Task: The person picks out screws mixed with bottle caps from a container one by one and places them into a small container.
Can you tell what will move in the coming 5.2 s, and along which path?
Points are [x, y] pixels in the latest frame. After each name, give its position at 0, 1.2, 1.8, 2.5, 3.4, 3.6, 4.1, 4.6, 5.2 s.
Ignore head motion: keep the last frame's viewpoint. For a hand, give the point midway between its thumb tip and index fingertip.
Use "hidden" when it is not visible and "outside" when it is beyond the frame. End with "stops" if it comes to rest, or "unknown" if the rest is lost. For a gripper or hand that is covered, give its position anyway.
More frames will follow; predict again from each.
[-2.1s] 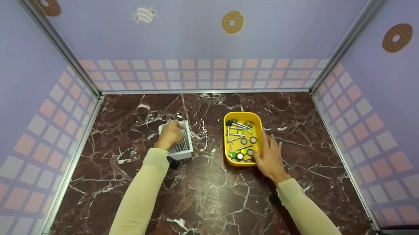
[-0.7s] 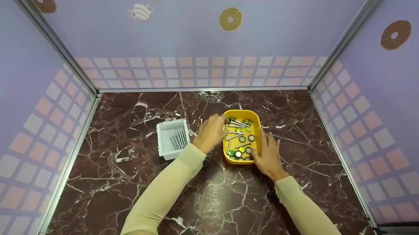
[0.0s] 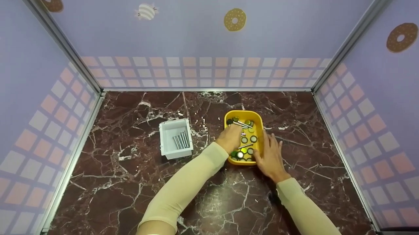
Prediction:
long silver screw: hidden hidden hidden hidden [233, 133] [228, 134] [213, 134] [195, 132] [183, 132]
left hand: [235, 135] [239, 139] [241, 137] [241, 138] [232, 131] [226, 129] [212, 128] [194, 127] [182, 126]

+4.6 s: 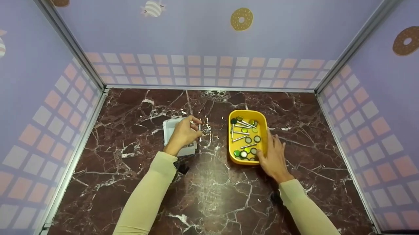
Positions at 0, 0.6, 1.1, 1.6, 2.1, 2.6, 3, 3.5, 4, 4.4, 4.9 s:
long silver screw: [199, 131] [187, 130] [184, 131] hidden hidden hidden hidden hidden hidden [178, 141] [178, 141]
left hand: [199, 126] [186, 124] [183, 127] [184, 129] [187, 128] [186, 127] [189, 118] [199, 116] [213, 119] [225, 122] [238, 127]

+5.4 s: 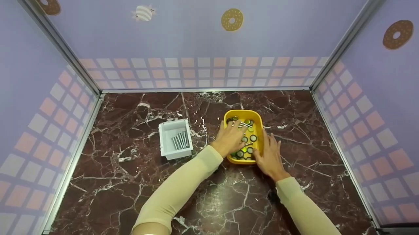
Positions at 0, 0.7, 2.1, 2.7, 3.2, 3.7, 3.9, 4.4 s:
long silver screw: [247, 146] hidden hidden hidden [243, 132] [240, 132] [237, 131] [222, 133]
left hand: [243, 132] [250, 139] [244, 140] [243, 135] [243, 132] [237, 128] [234, 126] [220, 127]

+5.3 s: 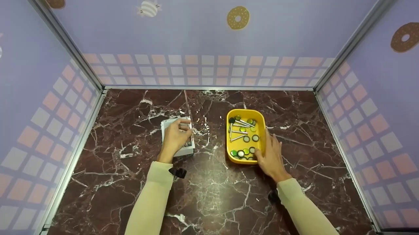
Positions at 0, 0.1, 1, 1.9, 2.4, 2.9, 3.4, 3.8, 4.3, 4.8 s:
long silver screw: [191, 129] [187, 131] hidden hidden hidden [170, 142] stops
left hand: [189, 124] [185, 124] [173, 129] [174, 125] [193, 122] [216, 122] [235, 126] [243, 128] stops

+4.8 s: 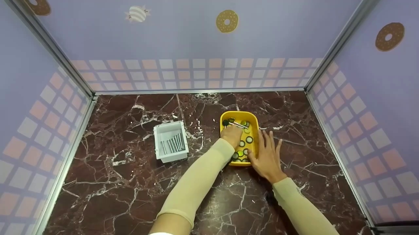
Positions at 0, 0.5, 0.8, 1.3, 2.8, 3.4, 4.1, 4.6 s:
long silver screw: hidden hidden hidden [233, 137] [184, 129] [170, 134] hidden hidden
left hand: [236, 132] [235, 141] [236, 140] [231, 133] [183, 126] [169, 131] [166, 132] [168, 128]

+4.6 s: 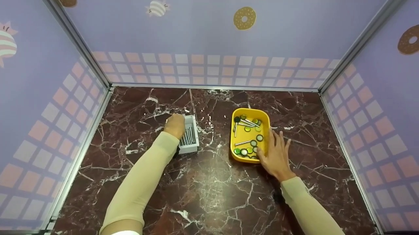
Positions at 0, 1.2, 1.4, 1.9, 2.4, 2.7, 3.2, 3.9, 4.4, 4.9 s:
long silver screw: [236, 130] [236, 130] hidden hidden hidden hidden hidden hidden hidden [249, 129]
left hand: [179, 122] [228, 117] [235, 120] [244, 123] [244, 127] [244, 128] [245, 132] [243, 126] [244, 125] [247, 129]

